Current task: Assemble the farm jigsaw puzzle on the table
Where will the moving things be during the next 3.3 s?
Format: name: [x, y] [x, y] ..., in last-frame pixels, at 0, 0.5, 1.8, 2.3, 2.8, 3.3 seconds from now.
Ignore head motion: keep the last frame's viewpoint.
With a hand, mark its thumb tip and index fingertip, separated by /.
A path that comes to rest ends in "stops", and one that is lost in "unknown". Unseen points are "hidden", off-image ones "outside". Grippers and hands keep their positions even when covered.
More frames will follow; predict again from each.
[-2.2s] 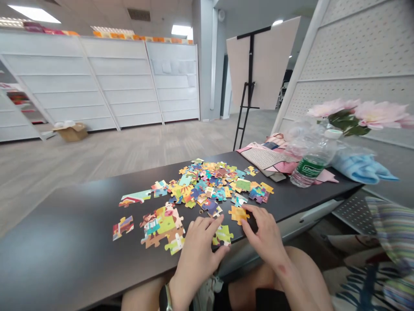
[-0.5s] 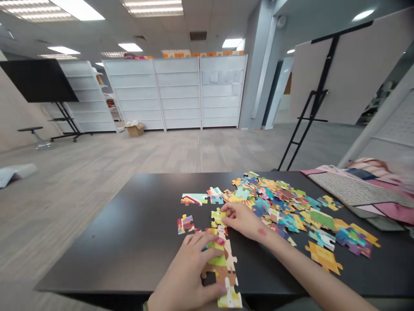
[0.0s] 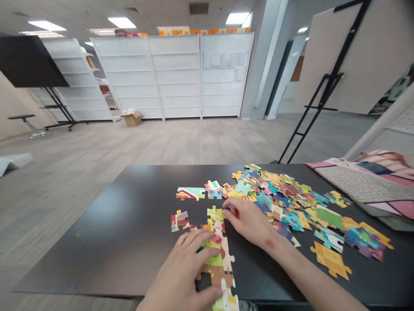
lime green puzzle piece: [215, 214] [213, 205] stops
red and purple puzzle piece with yellow tab: [180, 221] [180, 221] [177, 228] [171, 239] [181, 244] [179, 247]
left hand: [219, 295]/[225, 259] [208, 254]/[210, 233] [176, 238]/[180, 217] [171, 250]/[177, 235] [180, 256]/[188, 248] [183, 261]/[187, 250]
right hand: [228, 210]/[227, 212] [262, 249]/[254, 245] [260, 250]/[250, 239] stops

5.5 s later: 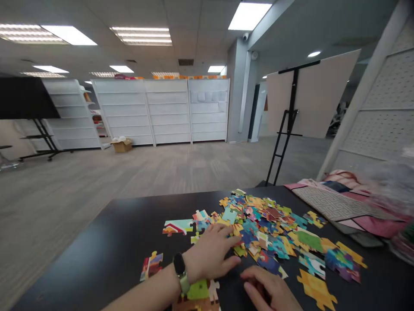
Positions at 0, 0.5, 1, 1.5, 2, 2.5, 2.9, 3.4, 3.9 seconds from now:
red barn window puzzle piece: hidden hidden hidden [248, 226] [249, 218] [177, 240] [174, 247] [172, 252] [178, 252]
barn roof and sky puzzle section: [178, 227] [178, 227] [178, 227] [178, 227] [180, 227] [175, 223] [175, 222] [172, 222] [168, 223]
left hand: [240, 264]/[246, 242] [249, 271]/[257, 245] [243, 261]/[250, 251] [215, 225]/[221, 229] [174, 234]/[180, 227] [170, 228]/[174, 222] [169, 226]/[177, 218] [173, 233]/[175, 227] [176, 262]/[181, 250]

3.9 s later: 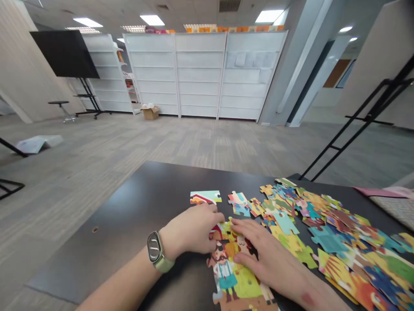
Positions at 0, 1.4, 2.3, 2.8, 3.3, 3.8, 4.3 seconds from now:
barn roof and sky puzzle section: [206, 198] [208, 197] [207, 202] [208, 214] stops
left hand: [215, 240]/[220, 230] [209, 202]/[213, 192] [203, 207]/[210, 203] [204, 222]/[211, 218] [208, 221]/[210, 216] [190, 231]/[200, 200] [205, 220]/[212, 209]
right hand: [234, 254]/[228, 226] [233, 250]/[223, 235] [227, 260]/[215, 237] [228, 256]/[218, 239] [228, 243]/[216, 222] [221, 246]/[213, 224] [220, 248]/[213, 224]

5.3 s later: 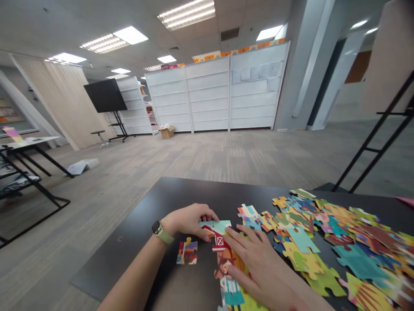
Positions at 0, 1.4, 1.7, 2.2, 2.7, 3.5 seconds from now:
left hand: [211, 245]/[219, 223] [218, 227]/[221, 224] [215, 239]/[221, 224] [222, 250]/[223, 231] [231, 261]/[231, 235] [214, 216]/[218, 216]
right hand: [227, 266]/[219, 240] [234, 263]/[222, 239] [233, 268]/[222, 239] [243, 256]/[229, 228] [257, 244]/[238, 237] [252, 250]/[239, 244]

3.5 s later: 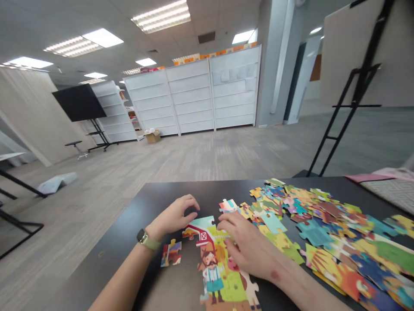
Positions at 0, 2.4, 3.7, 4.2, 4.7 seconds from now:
red and orange barn puzzle piece: hidden hidden hidden [325, 212] [239, 208]
left hand: [194, 214]/[198, 213] [183, 208]/[189, 208] [169, 249]/[181, 231] stops
right hand: [227, 239]/[216, 235] [318, 222]/[307, 207] [313, 206]/[320, 209] [313, 216]/[318, 215] [244, 208]/[244, 200]

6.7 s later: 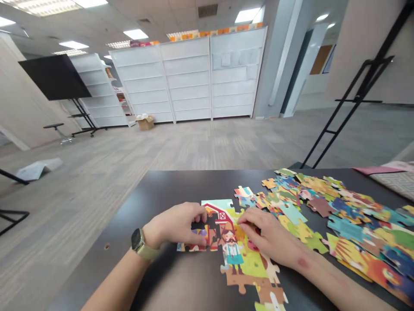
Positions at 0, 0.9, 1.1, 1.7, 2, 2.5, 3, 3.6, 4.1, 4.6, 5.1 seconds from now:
red and purple puzzle piece with yellow tab: [188, 244] hidden hidden hidden hidden hidden hidden [200, 245] [204, 253] stops
red and orange barn puzzle piece: [206, 238] [208, 239] [208, 238] [209, 237] [209, 236] [209, 236] [212, 242] [210, 242] [214, 243] stops
left hand: [206, 246]/[203, 225] [207, 251]/[211, 234] [207, 252]/[211, 234] [211, 247]/[216, 236] [210, 250]/[214, 237] [212, 250]/[214, 237] [216, 251]/[222, 253] [200, 245]/[207, 234] [199, 273]/[204, 257] [200, 280]/[208, 275] [199, 268]/[203, 247]
right hand: [242, 222]/[240, 230] [245, 223]/[242, 232] [245, 224]/[241, 232] [245, 224]/[241, 232] [245, 225]/[242, 234] [244, 224]/[240, 233] [245, 225]/[241, 234] [245, 224]/[243, 234] [269, 203]/[254, 193] [271, 192]/[257, 189] [253, 199]/[252, 191]

